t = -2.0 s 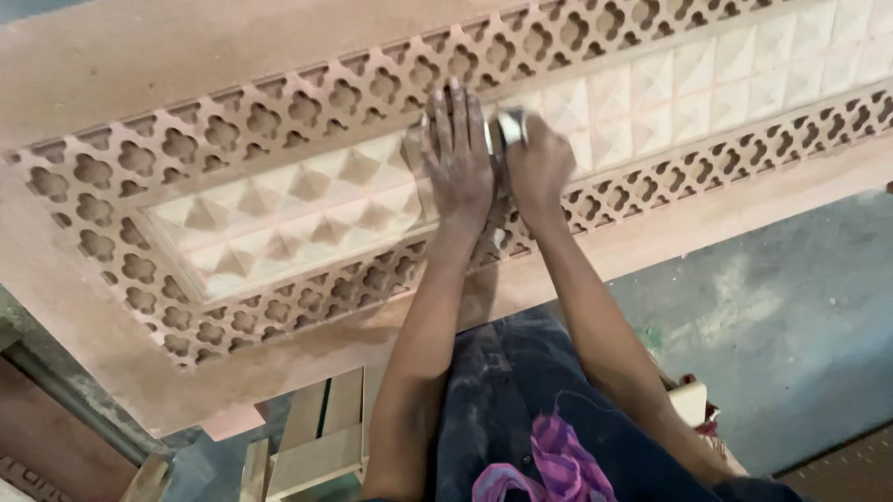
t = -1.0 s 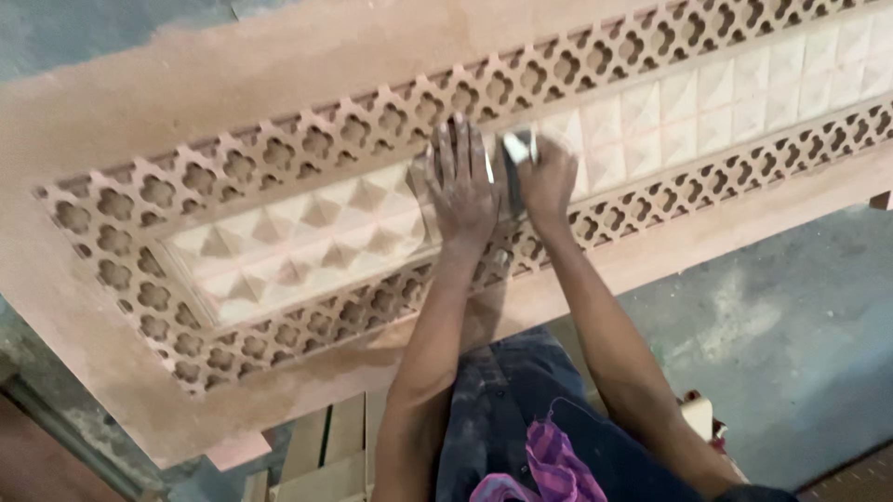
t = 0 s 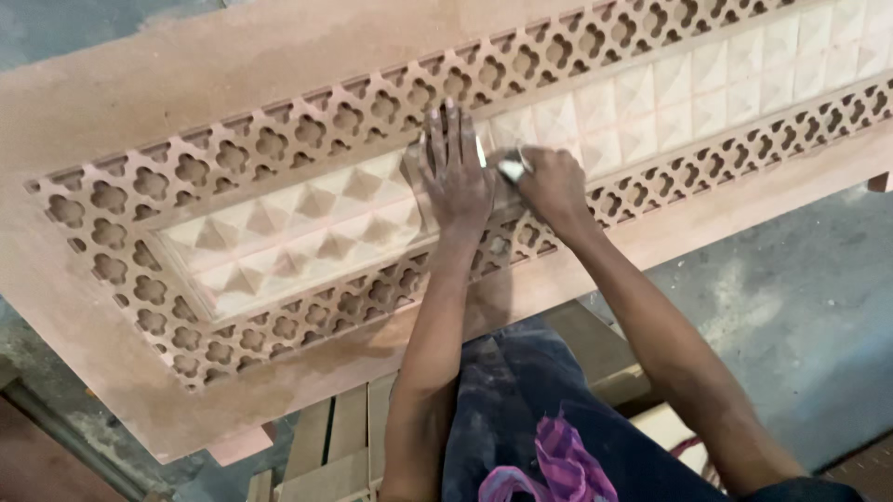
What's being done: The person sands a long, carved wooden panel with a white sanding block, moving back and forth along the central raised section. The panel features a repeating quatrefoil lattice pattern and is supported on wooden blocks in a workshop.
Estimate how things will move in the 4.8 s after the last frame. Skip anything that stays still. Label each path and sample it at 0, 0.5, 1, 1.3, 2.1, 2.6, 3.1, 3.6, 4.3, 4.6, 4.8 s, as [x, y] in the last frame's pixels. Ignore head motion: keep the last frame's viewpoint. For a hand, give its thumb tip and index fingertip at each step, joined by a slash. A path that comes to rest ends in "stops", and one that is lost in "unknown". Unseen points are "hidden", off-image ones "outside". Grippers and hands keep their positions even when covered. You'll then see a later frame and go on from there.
small folded gray sandpaper: [509, 165] [513, 168] [514, 182] [523, 181] [505, 140] [533, 148] [486, 117] [487, 120] hidden hidden hidden
left hand: [506, 150]/[466, 110] [496, 146]/[464, 108] [503, 150]/[460, 109] [488, 149]/[448, 118] [478, 192]/[440, 165] [513, 155]/[495, 159] [480, 130]/[477, 101] [493, 116]/[481, 103] [485, 147]/[468, 124] [486, 143]/[474, 123] [495, 151]/[484, 139]
right hand: [513, 166]/[520, 163] [516, 183]/[517, 175] [523, 170]/[502, 166] [517, 170]/[505, 159] [523, 146]/[520, 142] [545, 127]/[538, 144] [564, 110]/[563, 98] [542, 97]/[544, 54] [536, 97]/[541, 54] [526, 112]/[530, 68] [518, 116]/[523, 63]

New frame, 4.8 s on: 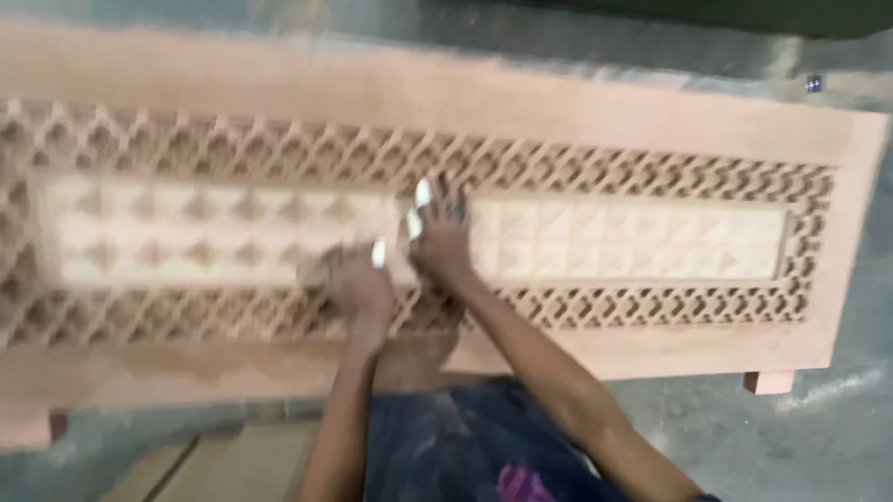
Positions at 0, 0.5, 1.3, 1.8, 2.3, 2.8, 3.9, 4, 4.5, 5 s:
small folded gray sandpaper: hidden hidden hidden hidden hidden hidden [368, 229] [365, 238] [353, 211] [339, 220]
left hand: [379, 241]/[373, 228] [363, 248]/[355, 245] [368, 268]/[373, 263] [380, 269]/[378, 267] [365, 262]/[366, 253] [375, 255]/[375, 247] [299, 274]/[290, 251] [298, 272]/[291, 247] [301, 265]/[298, 240] [295, 261]/[294, 236]
right hand: [399, 219]/[412, 180] [423, 217]/[437, 181] [420, 225]/[431, 189] [422, 227]/[432, 192] [425, 239]/[439, 196] [433, 238]/[443, 206] [336, 278]/[360, 247] [333, 274]/[359, 238] [307, 255]/[343, 217] [313, 260]/[345, 220]

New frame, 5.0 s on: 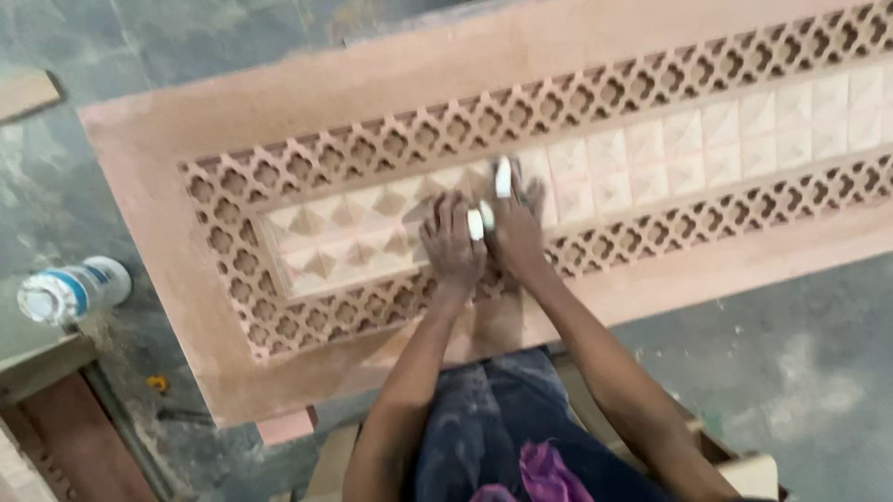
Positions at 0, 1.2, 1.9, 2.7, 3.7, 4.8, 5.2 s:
small folded gray sandpaper: [502, 167] [506, 174] [510, 164] [513, 182] [513, 155] [505, 189] [546, 220]
right hand: [487, 209]/[508, 166] [485, 207]/[509, 166] [488, 203]/[509, 169] [498, 201]/[513, 167] [487, 194]/[510, 161] [491, 236]/[514, 204] [544, 244]/[533, 217]

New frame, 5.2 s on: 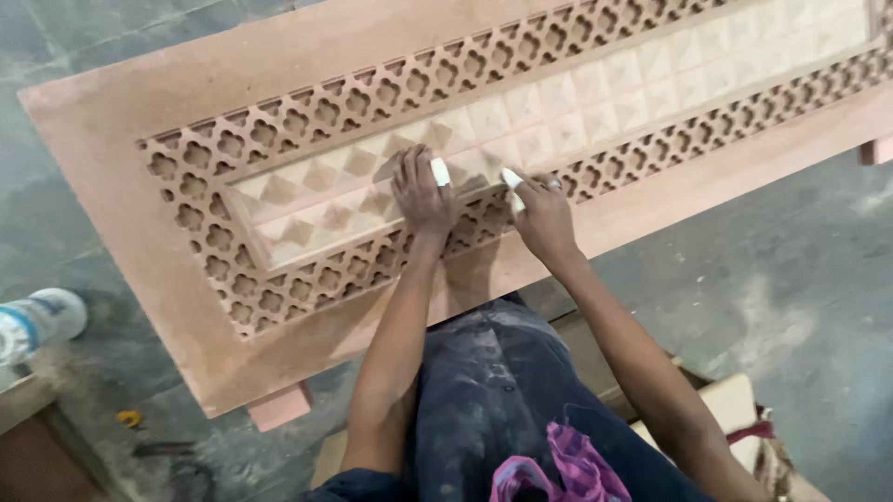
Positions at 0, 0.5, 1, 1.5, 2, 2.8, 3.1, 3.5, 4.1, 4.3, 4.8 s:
small folded gray sandpaper: [515, 177] [508, 156] [481, 144] [458, 130] [456, 123] [452, 129] [461, 131] [444, 103] [471, 57] [478, 89] [490, 99]
left hand: [444, 167]/[429, 147] [446, 167]/[428, 145] [425, 163]/[403, 150] [432, 162]/[413, 154] [435, 160]/[414, 150] [430, 157]/[404, 153] stops
right hand: [517, 201]/[502, 176] [534, 195]/[506, 178] [511, 163]/[486, 163] [479, 144]/[459, 144] [473, 138]/[456, 136] [451, 131]/[441, 111] [469, 142]/[448, 134] [481, 124]/[454, 118] [504, 107]/[486, 93] [510, 103]/[490, 105] [494, 91]/[481, 93]

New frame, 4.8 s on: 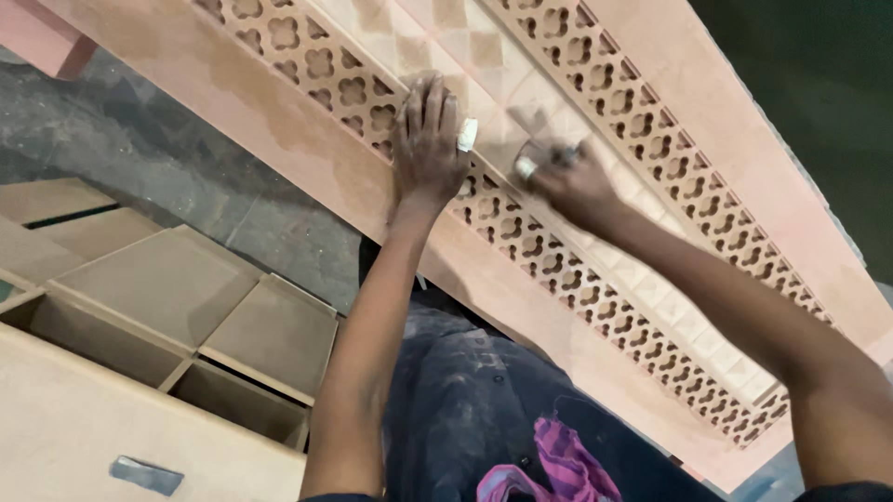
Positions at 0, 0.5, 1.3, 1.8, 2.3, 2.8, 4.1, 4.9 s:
small folded gray sandpaper: [537, 153] [540, 148] [556, 214] [533, 145] [528, 132] [478, 166] [489, 116] [492, 140]
left hand: [467, 118]/[450, 89] [465, 117]/[450, 85] [478, 189]/[498, 138] [423, 237]/[449, 203] [426, 160]/[451, 122] [443, 188]/[474, 147] [467, 187]/[484, 130] [475, 199]/[513, 136]
right hand: [547, 153]/[538, 142] [545, 188]/[525, 170] [550, 238]/[552, 204] [501, 150]/[543, 131] [477, 173]/[514, 140] [498, 186]/[494, 155] [501, 188]/[534, 170] [513, 193]/[549, 175]

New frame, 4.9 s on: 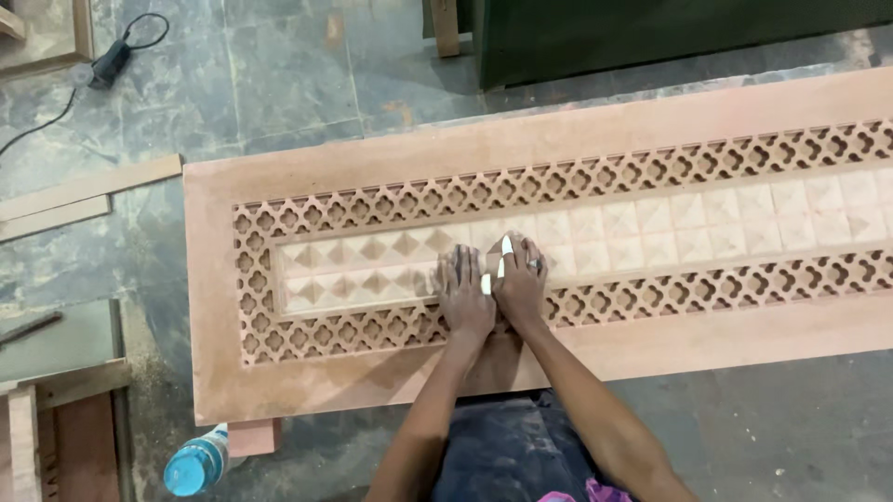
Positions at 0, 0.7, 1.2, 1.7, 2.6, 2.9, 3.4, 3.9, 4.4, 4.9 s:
small folded gray sandpaper: [465, 252] [476, 271] [454, 249] [460, 242] [460, 242] [456, 238] [457, 249] [460, 260] [451, 228] [452, 244]
left hand: [489, 284]/[470, 241] [489, 296]/[480, 262] [482, 280]/[455, 246] [472, 266]/[456, 224] [482, 266]/[457, 238] [474, 266]/[452, 235] [452, 234]/[396, 220] [456, 236]/[400, 235] [451, 238]/[401, 222] [447, 249]/[404, 226]

